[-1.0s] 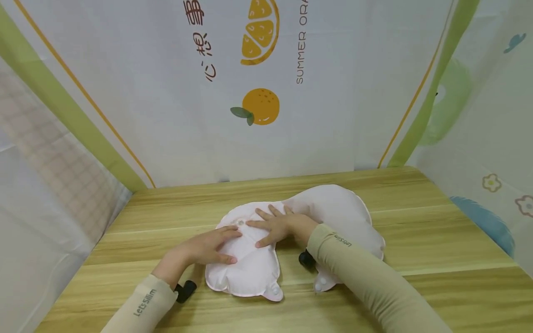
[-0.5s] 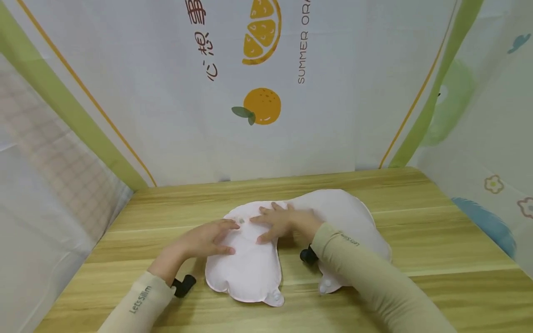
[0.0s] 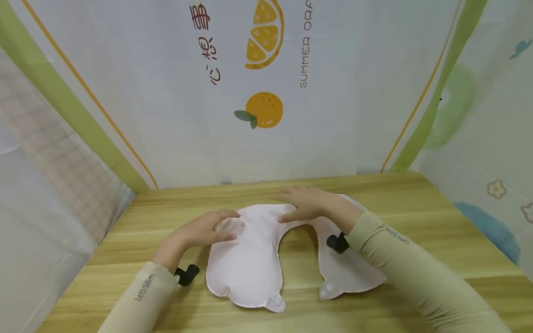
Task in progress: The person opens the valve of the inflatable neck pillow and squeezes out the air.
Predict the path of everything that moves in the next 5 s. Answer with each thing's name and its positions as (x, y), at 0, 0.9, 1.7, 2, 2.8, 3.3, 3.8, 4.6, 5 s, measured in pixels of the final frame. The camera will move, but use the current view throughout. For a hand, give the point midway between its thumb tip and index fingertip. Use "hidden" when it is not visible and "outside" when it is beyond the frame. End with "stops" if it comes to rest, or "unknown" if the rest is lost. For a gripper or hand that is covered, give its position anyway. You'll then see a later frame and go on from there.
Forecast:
left hand: (234, 227) (240, 224) (242, 229) stops
right hand: (271, 210) (323, 228) (333, 237) (332, 239) unknown

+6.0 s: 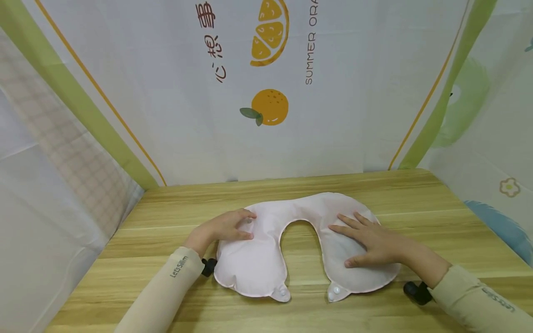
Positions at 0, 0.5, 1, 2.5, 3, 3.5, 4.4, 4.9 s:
right hand: (334, 245) (333, 245) (333, 246) (337, 254) (335, 257) stops

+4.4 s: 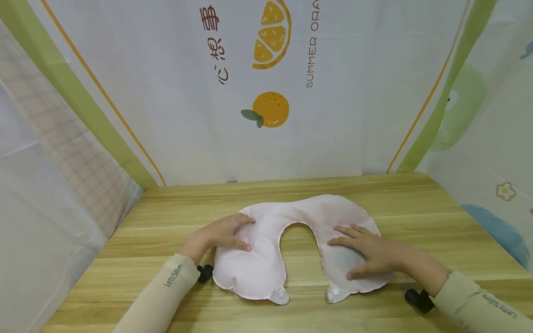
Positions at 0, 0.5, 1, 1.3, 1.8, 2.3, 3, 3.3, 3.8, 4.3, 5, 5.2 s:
right hand: (334, 261) (333, 260) (334, 260) (335, 259) (335, 260) (335, 258) (327, 220) (321, 223) unknown

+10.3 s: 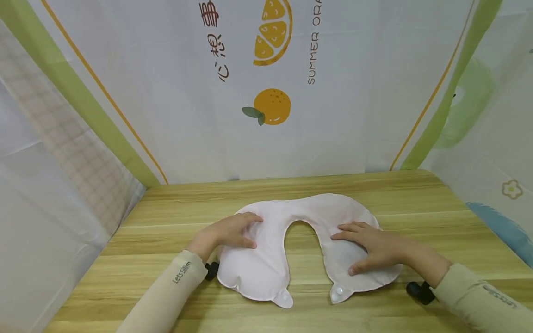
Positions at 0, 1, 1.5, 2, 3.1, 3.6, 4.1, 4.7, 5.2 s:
right hand: (337, 255) (335, 257) (331, 242) (323, 230) (318, 233) (318, 233) unknown

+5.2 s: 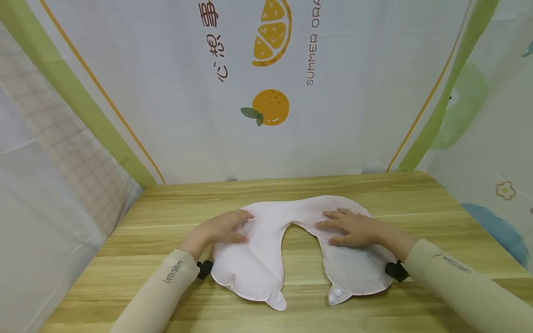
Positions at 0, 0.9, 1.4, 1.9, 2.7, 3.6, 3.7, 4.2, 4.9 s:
left hand: (246, 229) (282, 214) (314, 218) (333, 226) (335, 233) (335, 234) (335, 234) (333, 235) (329, 233)
right hand: (319, 234) (359, 216) (358, 221) (353, 234) (347, 240) stops

